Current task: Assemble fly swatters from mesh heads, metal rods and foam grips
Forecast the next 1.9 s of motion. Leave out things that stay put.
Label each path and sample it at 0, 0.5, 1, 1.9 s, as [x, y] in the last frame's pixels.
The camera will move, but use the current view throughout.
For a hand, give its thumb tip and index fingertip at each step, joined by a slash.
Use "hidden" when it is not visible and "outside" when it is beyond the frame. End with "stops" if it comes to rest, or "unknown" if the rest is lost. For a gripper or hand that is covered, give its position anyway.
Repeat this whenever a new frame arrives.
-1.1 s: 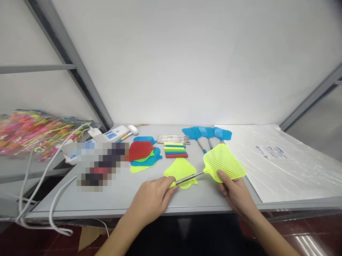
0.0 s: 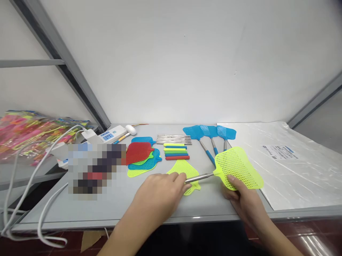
neon yellow mesh swatter head: [238, 169] [244, 177] [314, 164] hidden
telescopic metal rod with yellow grip: [194, 179] [220, 211] [227, 244] [260, 240]
left hand: [187, 187]/[181, 187] [224, 218]/[222, 231] outside outside
right hand: [230, 175]/[233, 184] [228, 186]/[233, 206] [249, 193]/[250, 214] [307, 203]/[294, 216]

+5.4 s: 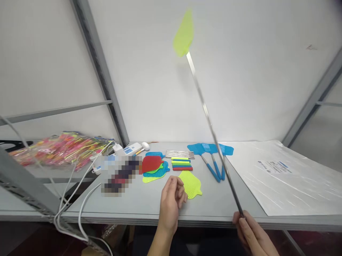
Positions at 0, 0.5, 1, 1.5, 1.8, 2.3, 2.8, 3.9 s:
neon yellow mesh swatter head: hidden [123, 121] [136, 126] [160, 133] [152, 140] [169, 146] [205, 137] [202, 146]
telescopic metal rod with yellow grip: hidden [191, 183] [201, 175] [209, 168] [200, 171] [195, 168] [218, 153] [209, 158]
left hand: [177, 179]/[183, 187] [143, 133]/[147, 131] [157, 134]/[159, 132] [158, 143]/[168, 144] [156, 141]/[159, 140] [173, 147]/[174, 147] [196, 173]/[199, 170] [195, 177]/[198, 179]

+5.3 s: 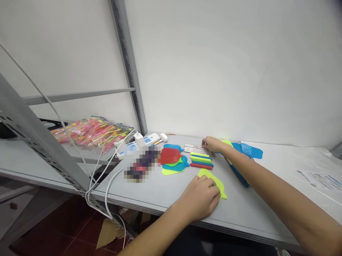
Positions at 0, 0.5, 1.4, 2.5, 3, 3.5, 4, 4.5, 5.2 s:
telescopic metal rod: hidden [209, 139] [229, 151] [228, 152] [226, 152] [227, 151] [227, 151] [227, 152] [230, 154]
yellow foam grip: [200, 159] [200, 159] [200, 159] [199, 148] [198, 149] [197, 148] [197, 147] [197, 147] [212, 152]
left hand: [220, 195]/[218, 197] [219, 193]/[219, 194] [191, 157]/[193, 157] [191, 146]/[192, 147] [190, 146]/[191, 147] [189, 146]/[190, 147] [189, 146]/[190, 146] [190, 146]/[191, 146] [205, 153]/[205, 155]

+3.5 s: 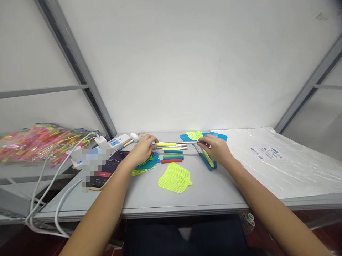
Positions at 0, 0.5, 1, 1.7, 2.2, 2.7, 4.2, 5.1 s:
neon yellow mesh swatter head: [175, 178] [175, 178] [175, 178] [175, 178] [175, 178] [175, 178] [175, 178] [182, 181]
telescopic metal rod: [191, 143] [192, 143] [192, 144] [194, 145] [192, 150] [192, 148] [178, 169] [167, 168]
yellow foam grip: [166, 144] [165, 144] [165, 144] [178, 147] [181, 151] [184, 149] [164, 175] [160, 184]
left hand: [156, 144]/[158, 145] [156, 144]/[158, 144] [156, 144]/[158, 144] [170, 149]/[172, 150] [176, 150]/[177, 156] [179, 150]/[180, 155] [158, 181]/[159, 185] [163, 173]/[167, 183]
right hand: [200, 144]/[199, 143] [200, 144]/[198, 144] [199, 146]/[198, 145] [198, 147]/[195, 146] [193, 151]/[192, 150] [193, 149]/[191, 149] [176, 171]/[178, 169] [182, 191]/[186, 170]

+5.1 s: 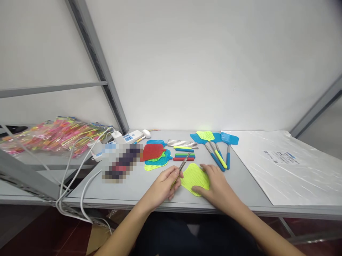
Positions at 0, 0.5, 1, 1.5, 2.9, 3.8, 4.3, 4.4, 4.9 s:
neon yellow mesh swatter head: [195, 178] [203, 170] [224, 158] [228, 160] [223, 162] [226, 163] [242, 158] [244, 157] [226, 167]
telescopic metal rod: [183, 164] [183, 165] [191, 169] [195, 171] [191, 175] [194, 178] [207, 173] [210, 172] [216, 178]
yellow foam grip: [175, 179] [174, 184] hidden hidden hidden hidden hidden hidden outside
left hand: [179, 169]/[182, 178] [181, 170]/[183, 178] [186, 177]/[189, 176] [187, 179]/[190, 173] [181, 182]/[184, 178] [189, 181]/[189, 190] [203, 174]/[201, 187] [205, 174]/[202, 188] [215, 193]/[222, 206]
right hand: [195, 187]/[199, 167] [204, 171]/[204, 168] [223, 163]/[219, 164] [226, 164]/[222, 179] [218, 167]/[220, 178] [216, 166]/[216, 172] [226, 163]/[227, 169] [229, 162]/[233, 170] [214, 180]/[215, 188]

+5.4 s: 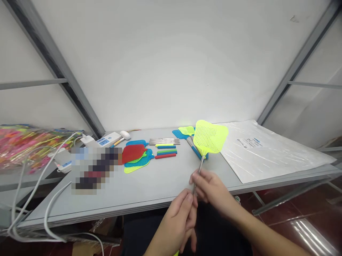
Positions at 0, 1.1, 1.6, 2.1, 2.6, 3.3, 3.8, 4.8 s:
neon yellow mesh swatter head: [210, 137] [300, 121] [320, 136] [325, 127] [314, 139] [300, 153] [289, 150] [257, 159]
telescopic metal rod: [198, 174] [217, 168] [216, 168] [225, 161] [229, 160] [210, 164] [207, 164] [188, 172]
yellow foam grip: hidden [120, 219] [117, 200] [123, 196] [116, 194] [127, 175] [122, 177] [121, 185]
left hand: [194, 196]/[199, 208] [165, 197]/[169, 199] [161, 188]/[166, 185] [163, 182]/[167, 180] [159, 184]/[161, 183] [114, 172]/[121, 173] [104, 175]/[117, 174] [108, 186]/[122, 183]
right hand: [197, 167]/[195, 176] [254, 143]/[245, 150] [221, 161]/[212, 169] [234, 153]/[226, 158] [234, 154]/[226, 160] [224, 156]/[214, 161] [226, 154]/[216, 160] [219, 161]/[207, 162]

